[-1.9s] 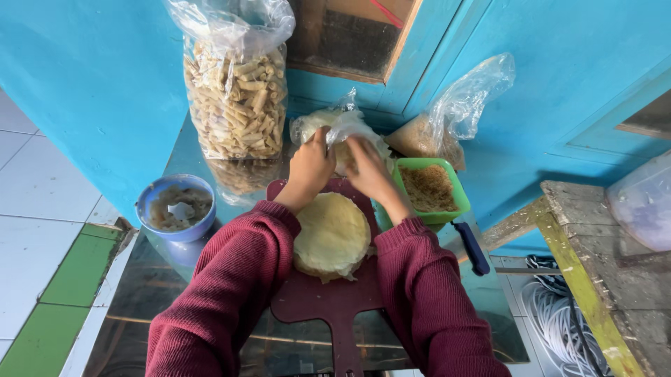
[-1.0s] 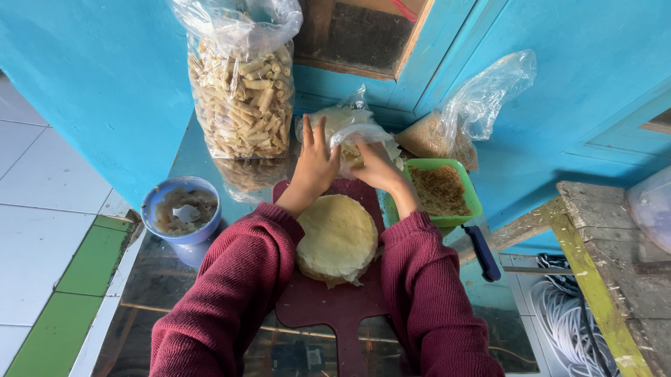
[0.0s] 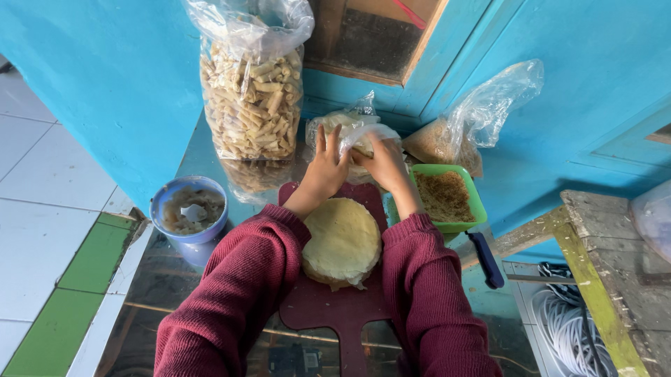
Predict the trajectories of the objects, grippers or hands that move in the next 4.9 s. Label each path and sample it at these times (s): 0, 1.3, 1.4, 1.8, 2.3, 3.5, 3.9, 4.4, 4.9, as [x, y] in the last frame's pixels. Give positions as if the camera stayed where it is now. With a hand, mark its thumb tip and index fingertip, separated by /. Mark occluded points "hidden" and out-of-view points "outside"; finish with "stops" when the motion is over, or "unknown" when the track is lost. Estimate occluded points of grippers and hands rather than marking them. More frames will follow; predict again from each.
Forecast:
clear plastic bag of wrappers: [351, 136] [340, 133] [339, 140] [352, 157] stops
bunch of yellow pastry wrappers: [359, 153] [397, 153] [409, 153] [376, 169] [326, 194] [349, 214] [319, 181] [293, 169] [340, 213]
thin round pastry wrapper: hidden hidden hidden hidden hidden hidden [349, 280] [454, 270] [406, 353]
left hand: [353, 144]/[341, 114] [360, 139]/[348, 106] [356, 147]/[345, 113] [345, 195]/[349, 162] [333, 188]/[315, 169] [326, 195]/[347, 180] [308, 171]/[311, 159] [266, 149]/[272, 138] [325, 191]/[344, 169]
right hand: [345, 145]/[353, 123] [425, 132]/[425, 122] [438, 129]/[437, 122] [417, 142]/[401, 135] [342, 212]/[355, 182] [387, 190]/[379, 193] [410, 198]/[403, 205] [461, 174]/[452, 173] [365, 196]/[366, 181]

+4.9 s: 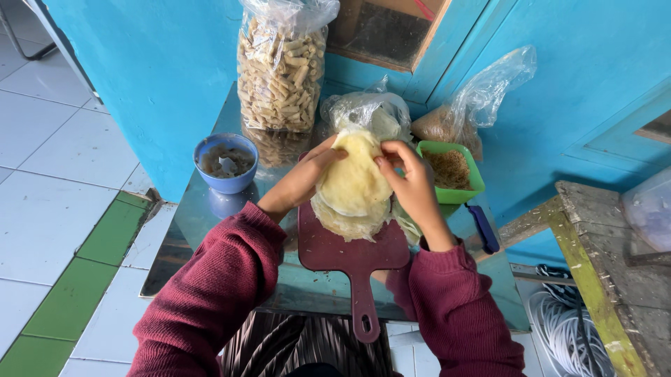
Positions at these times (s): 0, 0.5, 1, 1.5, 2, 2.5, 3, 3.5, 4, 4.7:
bunch of yellow pastry wrappers: [354, 174] [351, 154] [343, 151] [342, 151] [351, 170] [354, 169] [340, 179] [297, 128] [303, 133] [306, 135]
thin round pastry wrapper: hidden hidden hidden hidden [366, 158] [371, 162] [422, 163] [407, 167] [350, 198] [348, 199]
left hand: [342, 153]/[359, 136] [336, 140]/[349, 125] [325, 136]/[341, 125] [325, 136]/[340, 126] [344, 178]/[346, 132] [348, 163]/[354, 142] [328, 155]/[336, 141] [276, 119]/[290, 95] [281, 124]/[293, 101] [286, 128]/[299, 105]
right hand: [377, 159]/[379, 145] [348, 192]/[355, 182] [349, 181]/[348, 176] [344, 184]/[347, 179] [383, 156]/[384, 152] [371, 164]/[370, 148] [453, 123]/[444, 131] [420, 128]/[413, 132] [367, 172]/[363, 169] [364, 219]/[362, 215]

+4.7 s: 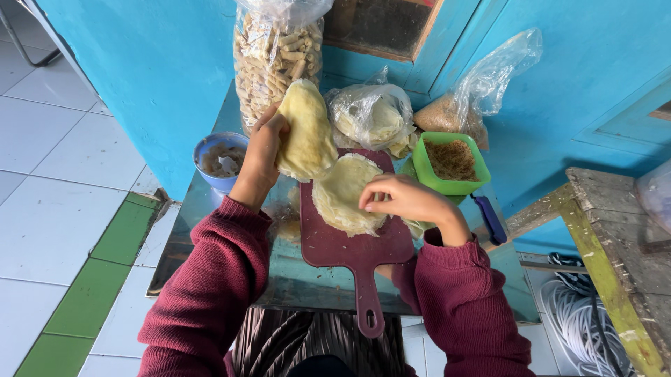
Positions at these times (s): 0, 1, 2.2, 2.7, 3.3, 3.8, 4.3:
bunch of yellow pastry wrappers: [305, 131] [306, 133] [342, 159] [330, 146] [332, 147] [351, 160] [352, 160]
left hand: [285, 124]/[297, 100] [287, 125]/[297, 100] [327, 147]/[349, 129] [312, 130]/[333, 113] [309, 122]/[330, 117] [340, 139]/[358, 135] [347, 164]/[348, 132]
right hand: [366, 214]/[364, 210] [350, 216]/[349, 211] [363, 166]/[379, 130] [354, 186]/[349, 168] [358, 175]/[361, 166] [368, 157]/[369, 152] [381, 149]/[383, 144]

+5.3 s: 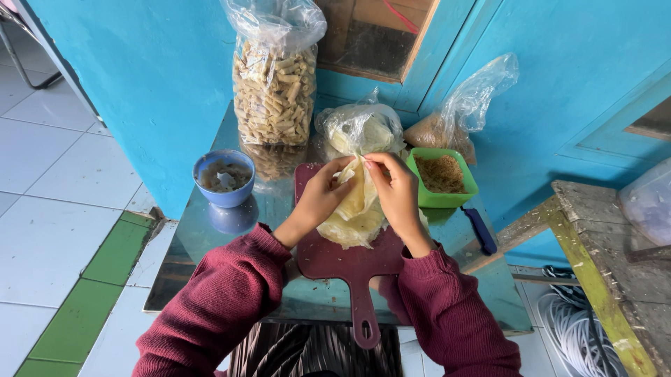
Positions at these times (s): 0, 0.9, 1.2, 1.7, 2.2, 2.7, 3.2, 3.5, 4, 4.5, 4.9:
bunch of yellow pastry wrappers: [352, 191] [349, 198] [337, 189] [308, 156] [293, 152] [298, 156] [300, 157] [300, 158] [300, 158] [302, 159] [309, 161]
thin round pastry wrapper: hidden [358, 184] [365, 184] [398, 162] [384, 174] [338, 197] [338, 199] [342, 199] [344, 209] stops
left hand: [354, 181]/[353, 158] [347, 176]/[348, 161] [336, 152]/[336, 149] [276, 133]/[295, 128] [268, 128]/[279, 122] [277, 130]/[285, 122] [280, 131]/[289, 121] [283, 132]/[291, 120] [284, 132]/[290, 119] [286, 132]/[292, 119] [297, 134]/[303, 124]
right hand: [366, 164]/[366, 156] [362, 165]/[361, 161] [382, 155]/[380, 156] [436, 136]/[423, 133] [414, 137]/[400, 140] [345, 219]/[350, 205] [370, 219]/[366, 214] [368, 225]/[365, 220] [381, 186]/[375, 183] [328, 215]/[324, 189] [323, 229]/[324, 202]

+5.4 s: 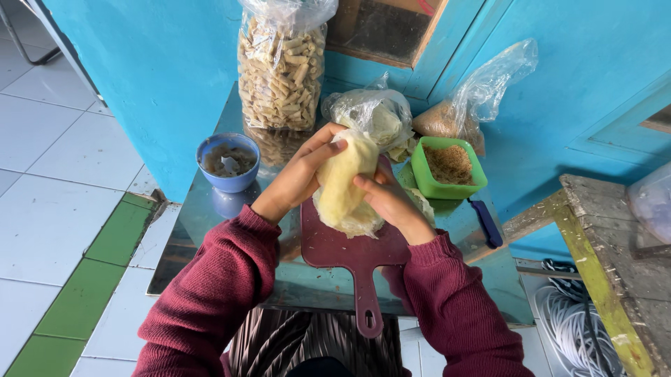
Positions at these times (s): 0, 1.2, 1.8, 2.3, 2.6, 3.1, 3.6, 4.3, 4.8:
bunch of yellow pastry wrappers: [346, 174] [331, 183] [325, 184] [330, 196] [332, 199] [334, 201] [339, 197] [327, 187] [314, 166]
thin round pastry wrapper: hidden [376, 168] [375, 159] [370, 146] [365, 163] [374, 161] [362, 160] [391, 152] [397, 152]
left hand: [338, 144]/[350, 139] [341, 144]/[348, 153] [336, 145]/[343, 137] [359, 163]/[358, 137] [359, 166]/[356, 143] [360, 164]/[358, 158] [357, 162]/[354, 144] [347, 147]/[347, 150] [305, 122]/[311, 121]
right hand: [359, 178]/[352, 151] [396, 154]/[391, 140] [403, 141]/[399, 136] [401, 152]/[392, 137] [379, 166]/[372, 147] [370, 165]/[387, 147] [368, 162]/[363, 155] [429, 138]/[410, 132] [457, 131]/[436, 125]

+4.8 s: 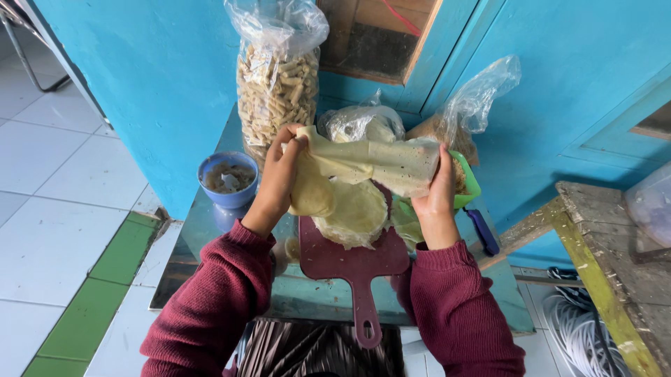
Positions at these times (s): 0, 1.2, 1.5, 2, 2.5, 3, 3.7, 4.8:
bunch of yellow pastry wrappers: [310, 180] [286, 168] [290, 169] [294, 172] [294, 173] [294, 173] [317, 202] [319, 207]
thin round pastry wrapper: [390, 164] [389, 179] [347, 204] [349, 204] [349, 204] [347, 207] [353, 224] [353, 224]
thin round pastry wrapper: hidden hidden hidden hidden hidden hidden [340, 196] [376, 186]
left hand: [301, 139]/[307, 138] [286, 124]/[288, 121] [290, 129]/[291, 126] [295, 133]/[294, 129] [295, 133]/[293, 129] [300, 137]/[299, 127] [336, 168]/[350, 162] [346, 176]/[346, 165]
right hand: [447, 143]/[428, 138] [408, 152]/[401, 149] [336, 208]/[334, 197] [331, 214]/[336, 206] [327, 218]/[332, 211] [345, 201]/[340, 184] [364, 189]/[344, 171] [398, 164]/[395, 155]

